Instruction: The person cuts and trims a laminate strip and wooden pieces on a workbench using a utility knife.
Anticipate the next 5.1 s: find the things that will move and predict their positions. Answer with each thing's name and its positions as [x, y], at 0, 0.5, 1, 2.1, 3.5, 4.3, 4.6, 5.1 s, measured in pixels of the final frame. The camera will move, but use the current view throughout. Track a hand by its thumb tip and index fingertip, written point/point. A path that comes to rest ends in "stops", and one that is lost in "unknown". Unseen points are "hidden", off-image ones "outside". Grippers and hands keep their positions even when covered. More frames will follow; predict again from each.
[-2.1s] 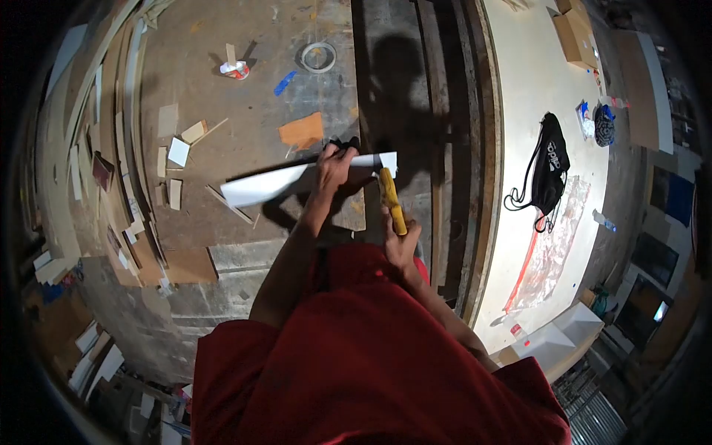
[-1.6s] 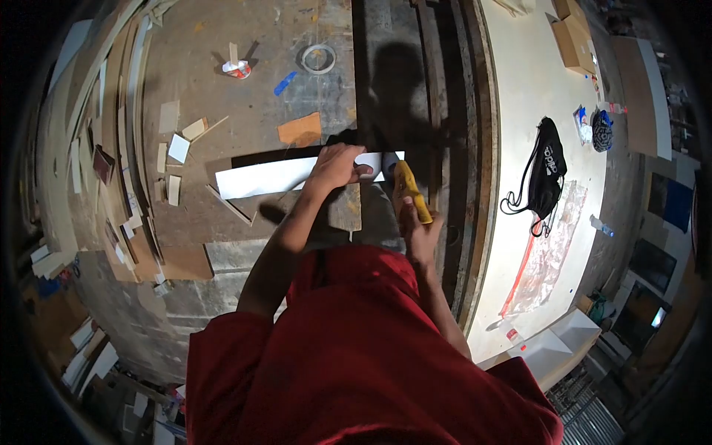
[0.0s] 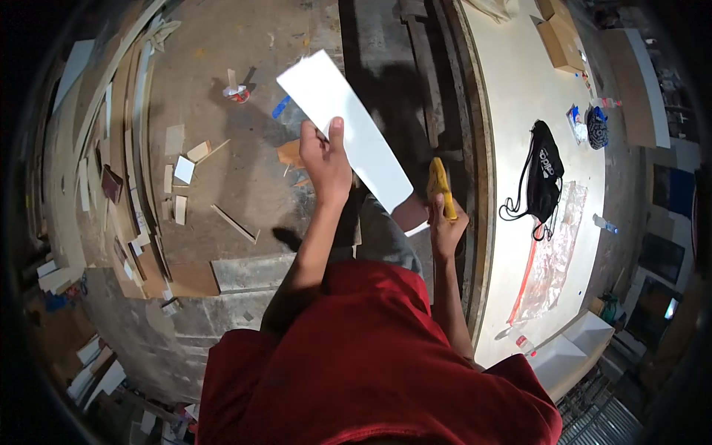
white laminate strip: [356, 139] [378, 210] [397, 203] [400, 202] [397, 196] [392, 196] stops
hand saw with yellow handle: [441, 184] [408, 181] [398, 167] [390, 175] [405, 189] [370, 202] [373, 206] [407, 180]
left hand: [341, 125]/[339, 129] [339, 199]/[338, 197] [357, 197]/[356, 193] [340, 181]/[339, 170] [340, 176]/[332, 167] stops
right hand: [437, 195]/[431, 206] [403, 199]/[408, 195] [394, 188]/[400, 177] [395, 187]/[401, 181] [412, 194]/[405, 209] [365, 217]/[365, 222] [369, 226]/[367, 225] [396, 201]/[404, 194]

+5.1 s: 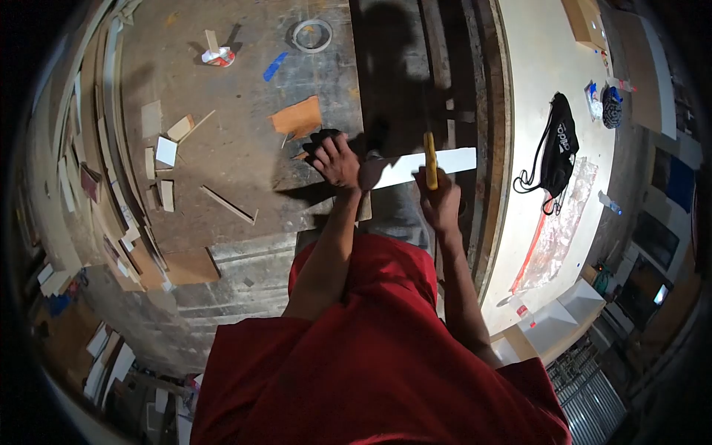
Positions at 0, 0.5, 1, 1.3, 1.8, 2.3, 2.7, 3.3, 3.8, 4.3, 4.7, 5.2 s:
white laminate strip: [403, 168] [423, 185] [425, 184] [430, 171] [439, 145] [424, 153] [332, 168] [318, 186] [320, 180] [317, 179] stops
hand saw with yellow handle: [429, 156] [379, 155] [400, 134] [410, 117] [424, 88] [463, 80] [522, 159] [439, 177] [402, 159] [457, 168] [437, 194] [393, 198]
small white square offcut: hidden hidden hidden [360, 172] [282, 163] [184, 151] stops
left hand: [344, 143]/[338, 137] [346, 147]/[344, 136] [375, 165]/[365, 155] [377, 186]/[363, 160] [274, 157]/[258, 155] [390, 139]/[372, 112] [381, 172]/[369, 136] [342, 197]/[345, 164] [345, 193]/[346, 162] [354, 157]/[356, 150] [352, 158]/[353, 143] [358, 145]/[353, 135]
right hand: [416, 180]/[424, 171] [380, 169]/[384, 157] [405, 151]/[404, 146] [411, 135]/[415, 128] [421, 98]/[429, 100] [461, 101]/[458, 96] [529, 167]/[518, 165] [434, 182]/[432, 186] [392, 164]/[395, 166] [457, 167]/[453, 179] [444, 207]/[436, 226] [386, 211]/[385, 223]

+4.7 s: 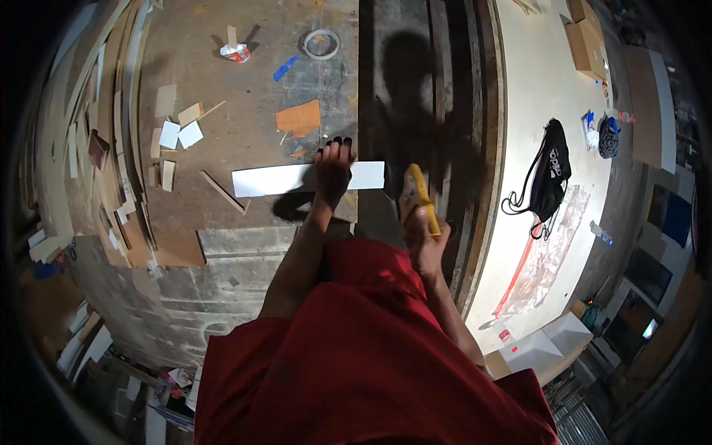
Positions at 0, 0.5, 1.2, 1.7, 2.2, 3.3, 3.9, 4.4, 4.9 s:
hand saw with yellow handle: [417, 195] [375, 195] [379, 206] [379, 190] [374, 191] [371, 178] [373, 176] [375, 163] [372, 167]
left hand: [344, 159]/[347, 146] [351, 148]/[347, 138] [346, 191]/[345, 160] [355, 178]/[344, 151] [351, 164]/[346, 146] [343, 149]/[345, 136] [350, 145]/[344, 136] stops
right hand: [422, 207]/[414, 225] [368, 206]/[366, 219] [368, 219]/[365, 229] [369, 200]/[367, 214] [363, 204]/[362, 218] [363, 190]/[361, 199] [363, 189]/[362, 195] [371, 175]/[367, 185] [366, 173]/[366, 187]

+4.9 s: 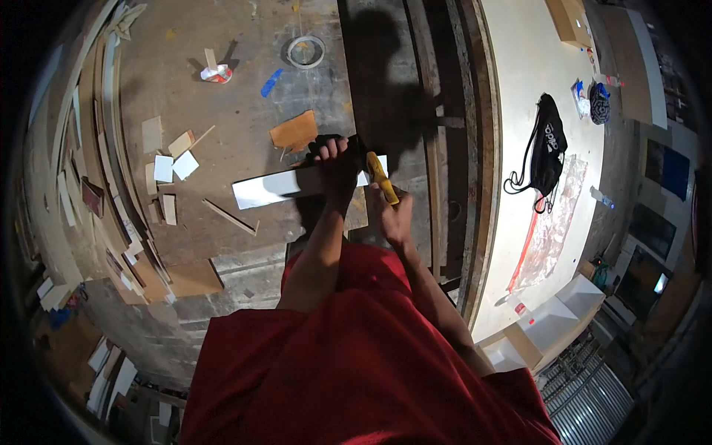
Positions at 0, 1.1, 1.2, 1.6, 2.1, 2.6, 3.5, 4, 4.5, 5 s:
white laminate strip: [309, 181] [309, 182] [311, 182] [309, 183] [312, 182] [311, 186] [378, 181] [393, 191] [406, 187] [404, 182]
hand saw with yellow handle: [379, 176] [378, 177] [377, 174] [396, 137] [417, 196] [421, 194] [408, 161] [372, 157] [383, 163] [379, 160]
left hand: [350, 153]/[344, 144] [351, 154]/[344, 145] [353, 155]/[346, 146] [349, 154]/[342, 143] [356, 180]/[351, 158] [350, 167]/[342, 146] [357, 179]/[354, 173] [370, 204]/[367, 191] [349, 159]/[346, 158] [348, 158]/[345, 157]
right hand: [375, 183]/[376, 196] [372, 188]/[373, 202] [371, 184]/[372, 197] [391, 149]/[388, 162] [412, 193]/[409, 210] [417, 194]/[415, 209] [399, 182]/[407, 176] [377, 175]/[385, 163] [385, 175]/[383, 157] [379, 174]/[393, 159]

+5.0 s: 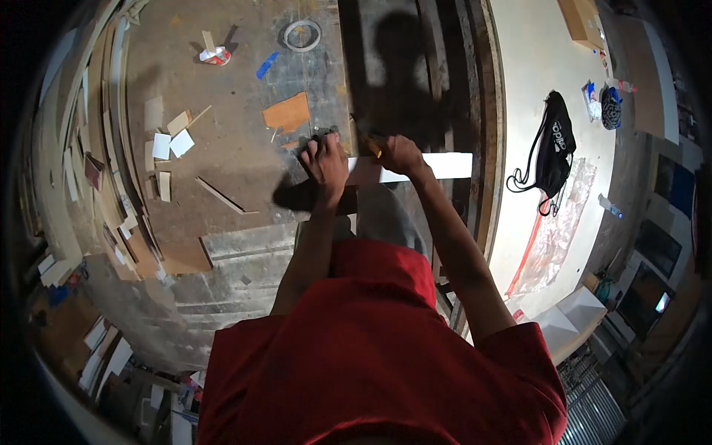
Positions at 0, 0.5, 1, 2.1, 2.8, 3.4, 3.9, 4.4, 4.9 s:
hand saw with yellow handle: [373, 146] [418, 133] [378, 176] [370, 162] [411, 147] [413, 142] [417, 168] [462, 192] [174, 253]
small white square offcut: hidden hidden hidden hidden hidden [343, 175] [199, 155] [180, 144] [180, 144]
left hand: [337, 140]/[334, 139] [335, 142]/[333, 137] [339, 151]/[340, 138] [342, 145]/[335, 135] [340, 140]/[332, 141] [336, 182]/[334, 166] [195, 164]/[195, 163] [227, 254]/[226, 251] [155, 258]/[157, 257]
right hand: [372, 160]/[388, 145] [409, 147]/[405, 153] [373, 184]/[369, 193] [362, 167]/[361, 177] [407, 151]/[404, 165] [408, 146]/[405, 157] [411, 171]/[408, 184] [451, 221]/[452, 207] [193, 283]/[196, 273]

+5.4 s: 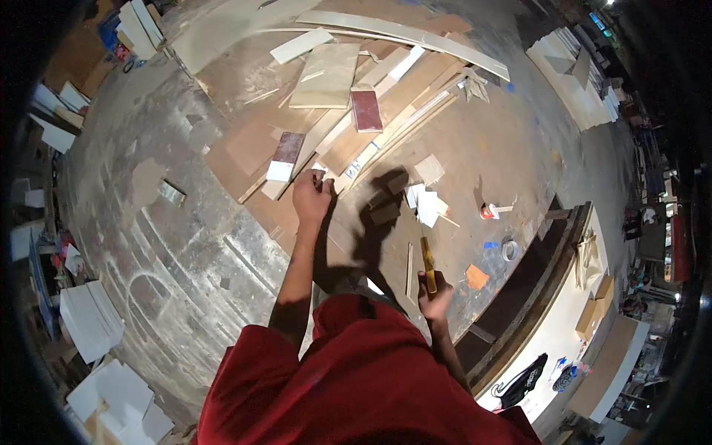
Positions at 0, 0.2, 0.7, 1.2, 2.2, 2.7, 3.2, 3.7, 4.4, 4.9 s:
hand saw with yellow handle: [427, 259] [427, 250] [426, 229] [436, 230] [443, 223] stops
maroon sanding block with white end: [286, 156] [286, 156] [286, 156] [289, 149] [276, 117] stops
left hand: [325, 181]/[319, 177] [323, 182]/[313, 173] [319, 183]/[309, 170] [297, 158]/[277, 152] [332, 103]/[296, 87] [287, 89]/[275, 91] [372, 85]/[359, 80] [383, 83]/[367, 79] [390, 86]/[387, 76] [396, 86]/[388, 79]
right hand: [421, 274]/[426, 279] [422, 264]/[428, 270] [421, 243]/[427, 247] [431, 245]/[434, 250] [436, 240]/[442, 243] [438, 242]/[445, 241] [434, 241]/[442, 240] [439, 238]/[445, 239] stops

